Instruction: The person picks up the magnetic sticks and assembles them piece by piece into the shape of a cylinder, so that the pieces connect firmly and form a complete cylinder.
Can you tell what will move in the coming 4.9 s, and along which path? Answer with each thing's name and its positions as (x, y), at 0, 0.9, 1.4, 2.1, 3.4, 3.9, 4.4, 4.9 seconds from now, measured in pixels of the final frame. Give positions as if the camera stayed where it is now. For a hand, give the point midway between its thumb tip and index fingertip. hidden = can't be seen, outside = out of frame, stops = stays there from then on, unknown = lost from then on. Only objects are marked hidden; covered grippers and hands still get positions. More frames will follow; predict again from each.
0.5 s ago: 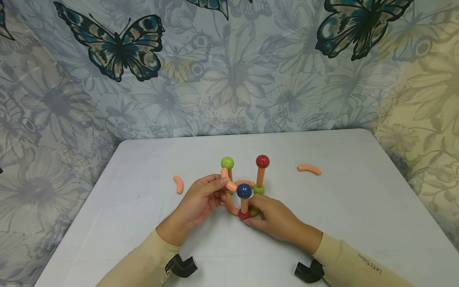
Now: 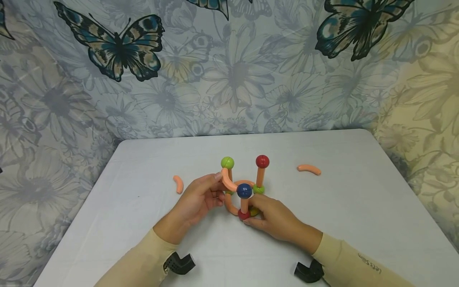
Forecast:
curved peach magnetic stick: (179, 184) (179, 184) (180, 185) (186, 178) (203, 163) (203, 158) (222, 142) (239, 144)
left hand: (232, 180) (176, 164) (186, 179) (193, 179) (204, 163) (210, 160) (229, 141) (246, 143)
right hand: (249, 218) (249, 219) (253, 213) (275, 190) (267, 190) stops

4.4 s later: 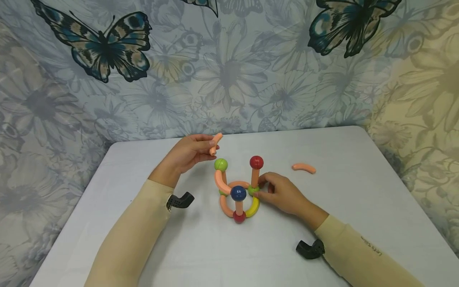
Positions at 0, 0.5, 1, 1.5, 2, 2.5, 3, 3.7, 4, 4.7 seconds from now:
curved peach magnetic stick: (214, 143) (232, 145) (237, 151) (236, 153) stops
left hand: (222, 142) (240, 143) (245, 149) (245, 152) (246, 154) (243, 153) (220, 169) (229, 188) (229, 188) (220, 181)
right hand: (261, 191) (261, 191) (261, 191) (261, 191) (260, 190) (260, 190) (267, 186) (304, 156) (322, 152) (308, 167)

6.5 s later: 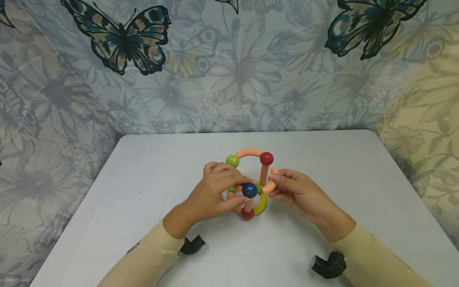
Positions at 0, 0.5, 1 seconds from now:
left hand: (257, 193) (254, 188) (249, 141)

